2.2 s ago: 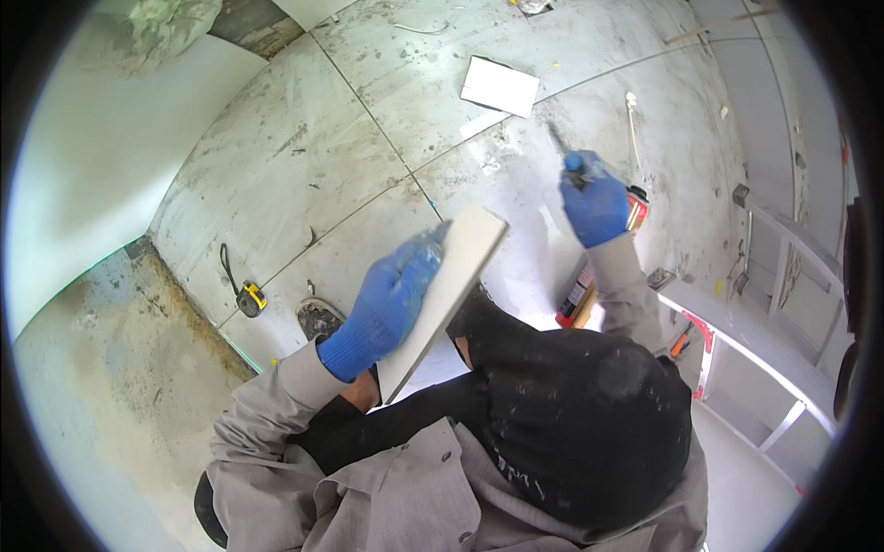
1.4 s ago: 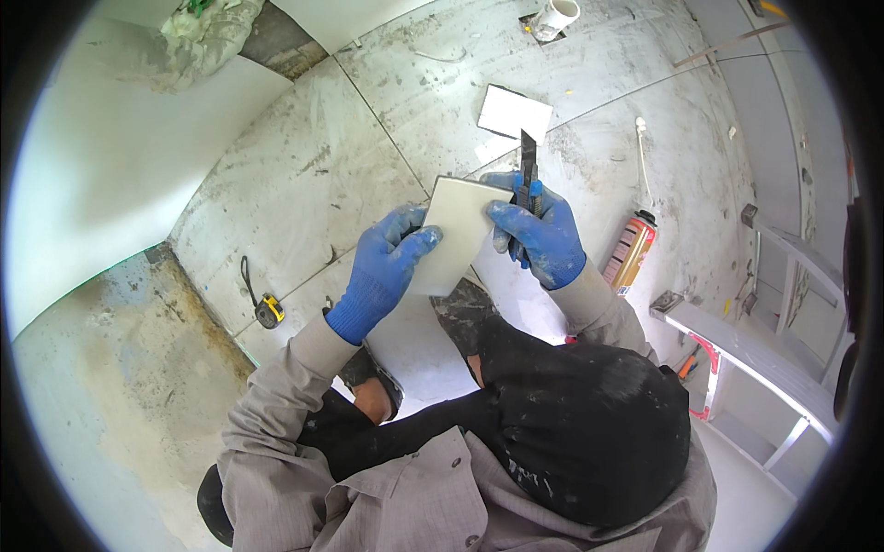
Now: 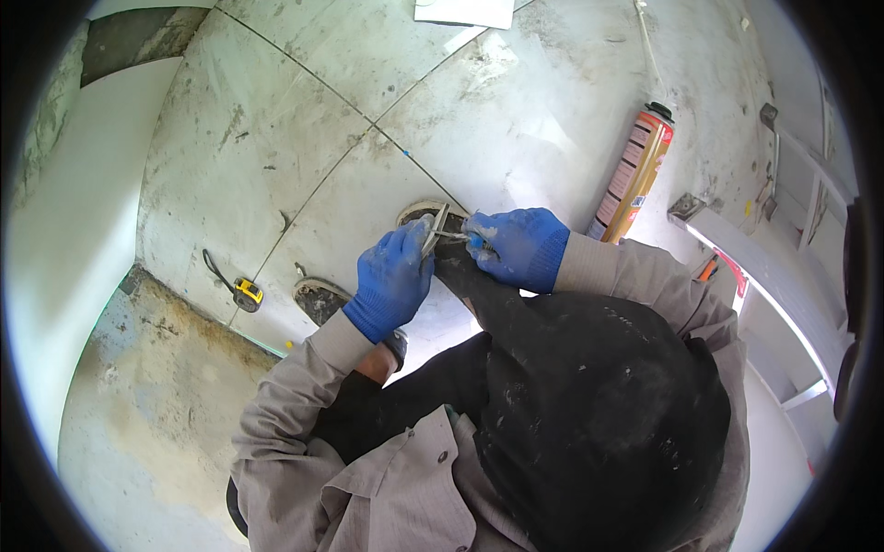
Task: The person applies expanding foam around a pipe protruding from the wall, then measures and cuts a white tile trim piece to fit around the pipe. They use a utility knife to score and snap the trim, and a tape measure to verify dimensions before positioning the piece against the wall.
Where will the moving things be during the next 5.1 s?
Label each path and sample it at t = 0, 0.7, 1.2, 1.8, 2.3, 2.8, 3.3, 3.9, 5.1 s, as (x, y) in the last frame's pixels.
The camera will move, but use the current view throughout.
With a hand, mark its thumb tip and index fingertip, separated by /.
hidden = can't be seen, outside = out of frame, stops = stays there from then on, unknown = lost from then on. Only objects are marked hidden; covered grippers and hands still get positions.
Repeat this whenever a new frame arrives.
long white tile piece: (434, 232) (436, 228) (429, 226) (431, 226) (423, 229) (432, 225) (427, 231) (424, 229) (149, 41)
blue and black utility knife: (472, 239) (482, 240) (467, 225) (489, 213) (462, 215) (474, 222) (473, 232) (473, 224) (542, 189)
expanding foam can: (631, 177) (631, 177) (631, 177) (631, 177) (631, 177) (631, 177) (631, 177) (631, 177) (619, 192)
left hand: (428, 258)/(425, 221) (431, 254)/(429, 218) (425, 249)/(420, 221) (430, 246)/(424, 219) (421, 244)/(415, 215) (428, 246)/(423, 218) (427, 247)/(420, 222) (425, 244)/(417, 215) (154, 56)/(148, 55)
right hand: (479, 256)/(476, 235) (484, 249)/(486, 234) (474, 242)/(478, 227) (491, 226)/(490, 210) (472, 228)/(471, 213) (483, 235)/(483, 217) (489, 241)/(488, 222) (486, 231)/(483, 212) (626, 122)/(641, 84)

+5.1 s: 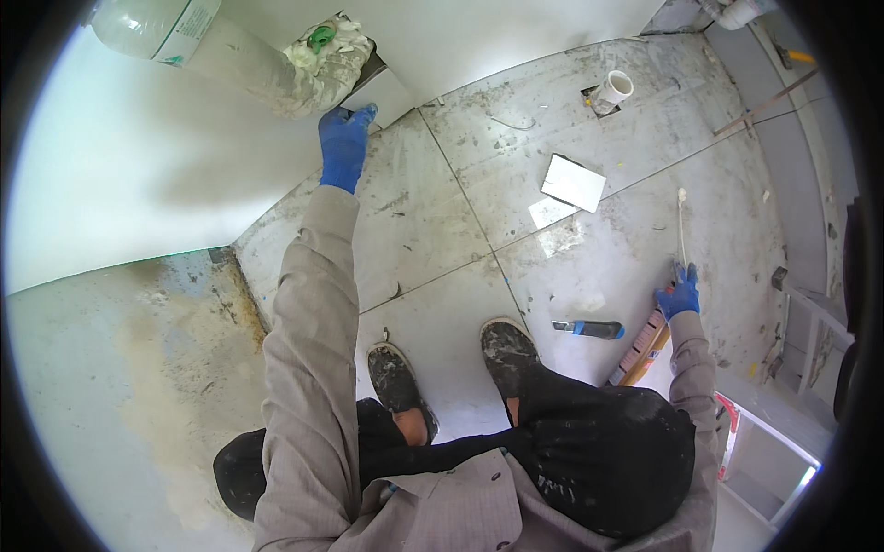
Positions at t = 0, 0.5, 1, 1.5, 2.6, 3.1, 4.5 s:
long white tile piece: (380, 98) (378, 97) (380, 95) (465, 215) (479, 218) stops
expanding foam can: (644, 348) (650, 355) (627, 333) (646, 336) (665, 318) (660, 301) (653, 345)
left hand: (374, 111)/(365, 105) (363, 103)/(363, 107) (359, 100)/(361, 97) (449, 254)/(443, 223) (494, 284)/(472, 267) (490, 284)/(469, 266) (440, 192)/(427, 173)
right hand: (660, 295)/(678, 264) (670, 306)/(687, 277) (601, 281)/(586, 242) (604, 277)/(587, 242) (582, 205)/(571, 190) (577, 191)/(562, 173) (620, 251)/(615, 226)

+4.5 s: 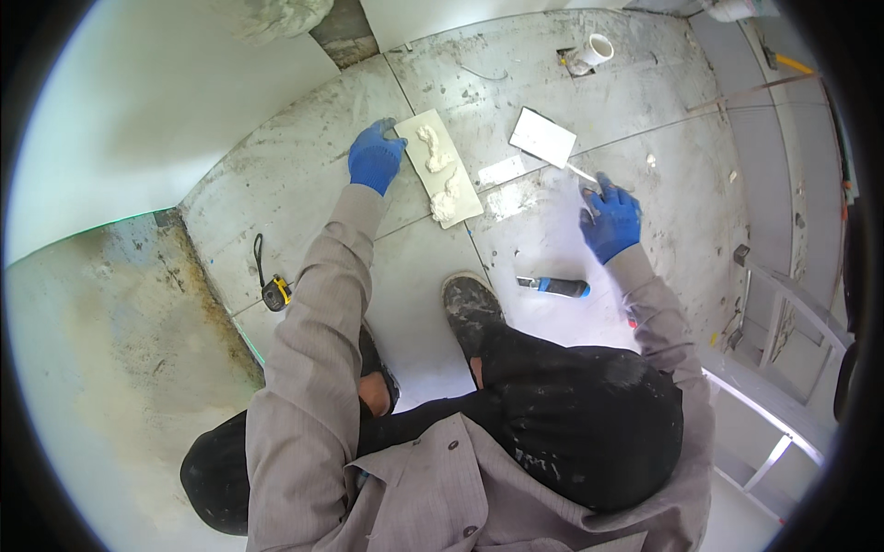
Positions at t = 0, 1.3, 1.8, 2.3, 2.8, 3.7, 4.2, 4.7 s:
long white tile piece: (439, 168) (363, 47) (352, 44) (349, 35) (348, 38) (357, 35) (357, 45) (366, 42)
expanding foam can: (627, 304) hidden hidden hidden hidden hidden (563, 223) (563, 223)
left hand: (402, 143)/(389, 123) (344, 75)/(351, 74) (335, 71)/(342, 70) (345, 69)/(349, 68) (342, 61)/(347, 61) (345, 57)/(353, 60) (342, 56)/(348, 58) (346, 52)/(349, 52)
right hand: (590, 210)/(586, 185) (380, 20)/(387, 11) (357, 4)/(366, 2) outside/(361, 3) outside/(364, 6) (366, 4)/(400, 10) outside/(395, 4) outside/(400, 3)

